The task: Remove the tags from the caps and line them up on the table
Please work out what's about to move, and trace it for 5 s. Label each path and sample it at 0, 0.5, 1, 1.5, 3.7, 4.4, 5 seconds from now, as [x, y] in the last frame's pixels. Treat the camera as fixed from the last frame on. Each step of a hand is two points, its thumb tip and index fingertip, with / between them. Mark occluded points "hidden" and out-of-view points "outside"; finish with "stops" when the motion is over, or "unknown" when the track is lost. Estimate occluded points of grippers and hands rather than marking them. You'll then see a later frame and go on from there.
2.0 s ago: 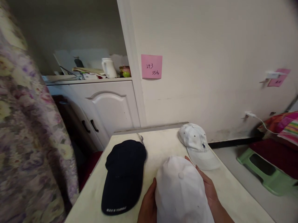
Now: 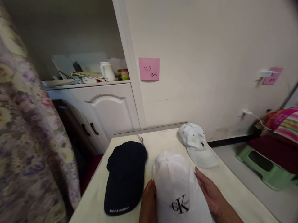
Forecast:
white CK logo cap: [179, 193] [183, 197] [183, 196] [182, 194] [164, 146] [166, 149] [166, 149]
left hand: [157, 180]/[159, 178] [162, 179]/[168, 179] [162, 180]/[165, 178] [160, 181]/[162, 178] [155, 175]/[160, 179] [155, 176]/[160, 179] [156, 211]/[160, 213]
right hand: [193, 170]/[184, 173] [199, 178]/[187, 179] [196, 172]/[179, 177] [193, 172]/[181, 177] [174, 154]/[173, 154] [176, 166]/[176, 167] [170, 212]/[172, 217]

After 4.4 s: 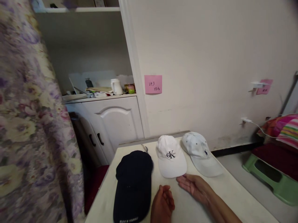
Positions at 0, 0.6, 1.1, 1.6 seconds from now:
left hand: [163, 184]/[168, 188] [167, 217]/[171, 221] outside outside
right hand: [183, 174]/[182, 175] [181, 218]/outside [182, 222]/outside [182, 222]/outside

